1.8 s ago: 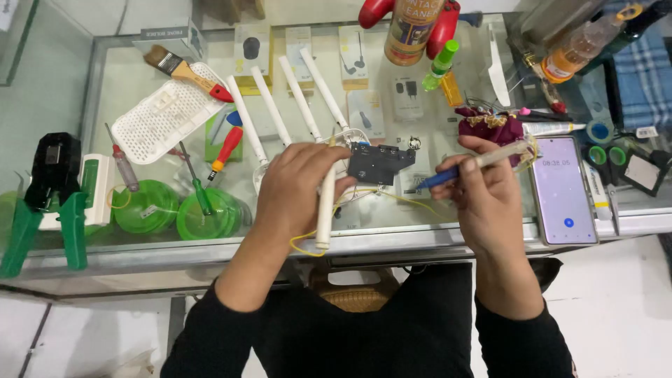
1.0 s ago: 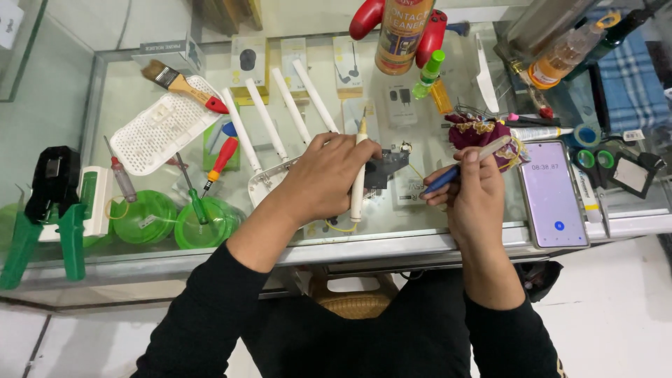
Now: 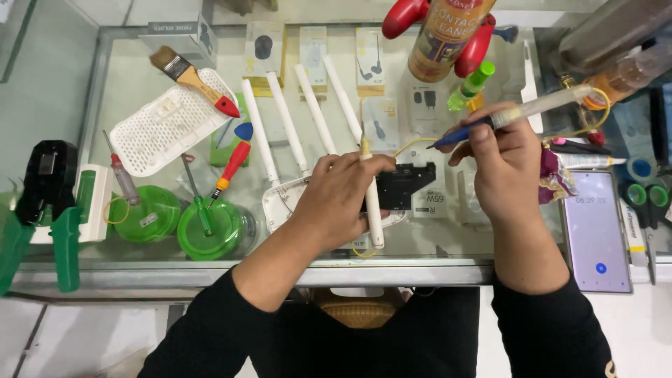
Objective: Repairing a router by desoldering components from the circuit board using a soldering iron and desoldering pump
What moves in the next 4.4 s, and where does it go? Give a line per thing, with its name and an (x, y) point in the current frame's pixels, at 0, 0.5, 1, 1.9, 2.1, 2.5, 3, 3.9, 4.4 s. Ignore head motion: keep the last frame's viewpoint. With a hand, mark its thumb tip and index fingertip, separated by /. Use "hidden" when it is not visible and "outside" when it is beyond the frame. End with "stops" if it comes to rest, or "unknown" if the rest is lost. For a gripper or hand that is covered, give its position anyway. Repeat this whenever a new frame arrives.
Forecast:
white test probe pen: (371, 192) (368, 191) (327, 185) (311, 186) (318, 220) (299, 216) (309, 206) (303, 204) (301, 198)
blue and clear test probe pen: (506, 118) (492, 121) (455, 134) (389, 150) (390, 150) (392, 159) (397, 179) (404, 181) (413, 168)
black circuit board: (401, 185) (399, 186) (358, 143) (338, 167) (335, 196) (334, 201) (336, 198) (335, 198) (342, 191)
white router case with four antennas: (328, 200) (328, 200) (340, 207) (334, 212) (327, 213) stops
left hand: (385, 217)/(388, 166) (386, 216)/(383, 167) (343, 169)/(332, 145) (337, 183)/(314, 166) (324, 214)/(311, 196) (332, 230)/(305, 204) (324, 223)/(316, 194) (320, 219)/(309, 192) (326, 215)/(305, 186)
right hand: (482, 126)/(474, 123) (466, 126)/(456, 131) (433, 151)/(422, 160) (381, 182)/(376, 171) (382, 178)/(384, 176) (395, 187)/(407, 187) (386, 198)/(391, 198) (393, 207)/(400, 210) (393, 191)/(397, 187)

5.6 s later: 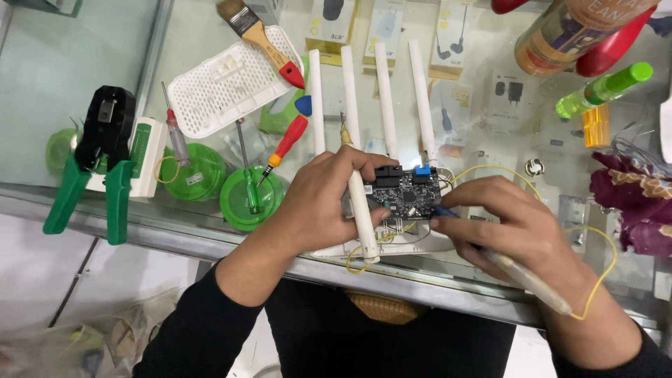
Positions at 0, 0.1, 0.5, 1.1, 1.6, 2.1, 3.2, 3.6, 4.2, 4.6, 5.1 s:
white test probe pen: (358, 196) (357, 195) (355, 193) (349, 192) (353, 190) (355, 196) (356, 200) (320, 214) (347, 270) (347, 260) (348, 257)
blue and clear test probe pen: (502, 260) (501, 257) (502, 254) (508, 202) (514, 223) (498, 211) (483, 208) (480, 209) stops
black circuit board: (403, 192) (404, 193) (406, 192) (403, 183) (400, 183) (397, 185) (392, 184) (384, 183) stops
left hand: (387, 215)/(366, 179) (386, 215)/(367, 179) (387, 217)/(369, 175) (374, 185)/(372, 171) (374, 180)/(368, 169) (374, 182)/(375, 172) (375, 186)/(375, 172) (359, 193)/(346, 143) (373, 240)/(377, 203) (373, 231)/(377, 204) (375, 229)/(378, 202)
right hand: (451, 230)/(436, 224) (459, 221)/(448, 211) (447, 214)/(445, 203) (439, 174)/(447, 166) (435, 202)/(450, 182) (422, 196)/(424, 180) (411, 204)/(416, 182) stops

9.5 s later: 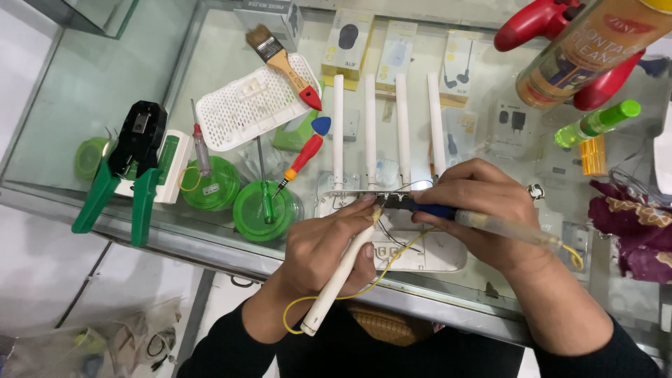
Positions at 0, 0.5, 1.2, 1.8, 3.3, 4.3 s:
white test probe pen: (342, 270) (344, 270) (341, 271) (340, 270) (352, 250) (349, 299)
blue and clear test probe pen: (478, 222) (478, 222) (478, 222) (478, 222) (477, 228) (499, 280)
black circuit board: (391, 201) (391, 201) (391, 201) (390, 201) (393, 207) (401, 235)
left hand: (368, 241)/(373, 217) (369, 242)/(371, 219) (365, 242)/(370, 220) (365, 244)/(369, 222) (370, 222)/(384, 212) (371, 268)/(384, 264)
right hand: (415, 219)/(418, 197) (415, 219)/(418, 197) (415, 219)/(418, 197) (415, 219)/(418, 197) (409, 224)/(411, 206) (435, 295)/(429, 276)

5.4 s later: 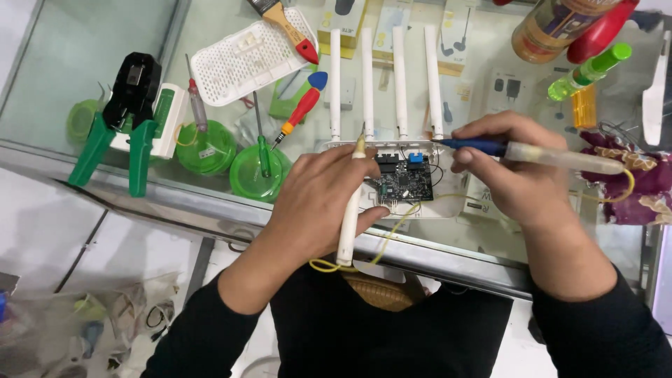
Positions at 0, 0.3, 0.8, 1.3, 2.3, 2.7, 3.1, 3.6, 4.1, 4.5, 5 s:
white test probe pen: (352, 202) (356, 196) (362, 181) (364, 183) (367, 182) (367, 179) (363, 178) (365, 177) (364, 176) (328, 201) (314, 209)
blue and clear test probe pen: (527, 153) (515, 152) (508, 150) (507, 148) (459, 169) (460, 163) (460, 162) (458, 178) stops
black circuit board: (399, 180) (399, 179) (398, 172) (402, 155) (408, 150) (406, 149) (400, 156) (402, 155) (400, 154) (398, 154) (390, 157)
white router case with four antennas: (388, 181) (388, 181) (388, 181) (388, 181) (388, 181) (388, 181) (388, 181) (391, 165) stops
left hand: (385, 214)/(373, 179) (385, 218)/(376, 172) (385, 214)/(380, 156) (390, 177)/(392, 168) (390, 185)/(391, 169) (390, 178)/(392, 165) (390, 188)/(389, 160) (390, 180)/(389, 157) (396, 192)/(390, 154) (353, 186)/(350, 148) (346, 184)/(357, 171)
right hand: (455, 153)/(461, 136) (445, 152)/(449, 139) (443, 151)/(446, 135) (442, 155)/(443, 138) (408, 181)/(403, 163) (411, 178)/(405, 159) (411, 177)/(402, 158) (407, 182)/(397, 164) (410, 181)/(397, 161) (409, 182)/(397, 163) (406, 190)/(396, 169)

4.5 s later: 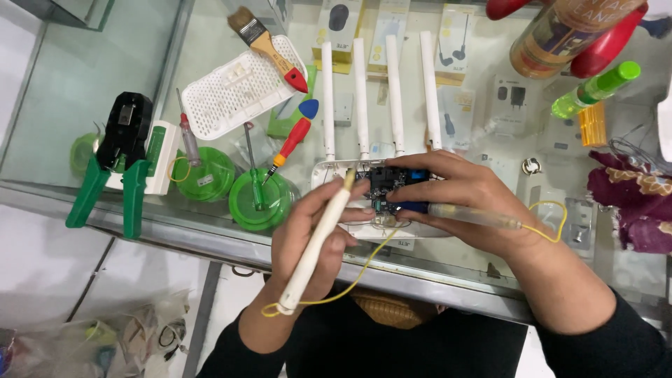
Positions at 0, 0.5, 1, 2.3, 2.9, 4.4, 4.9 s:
white test probe pen: (317, 244) (302, 255) (310, 252) (308, 243) (308, 243) (368, 225) (399, 265)
blue and clear test probe pen: (456, 213) (453, 215) (453, 212) (451, 211) (451, 211) (513, 173) (592, 243)
black circuit board: (391, 189) (383, 191) (383, 191) (382, 190) (383, 190) (409, 175) (418, 212)
left hand: (342, 229)/(339, 184) (334, 228)/(347, 209) (347, 233)/(361, 215) (345, 222)/(358, 212) (346, 220)/(358, 213) (387, 194)/(392, 171) (407, 238)/(426, 233)
right hand: (403, 218)/(389, 198) (401, 225)/(390, 203) (400, 225)/(388, 201) (399, 224)/(388, 201) (402, 224)/(389, 203) (454, 198)/(441, 175) (506, 219)/(513, 204)

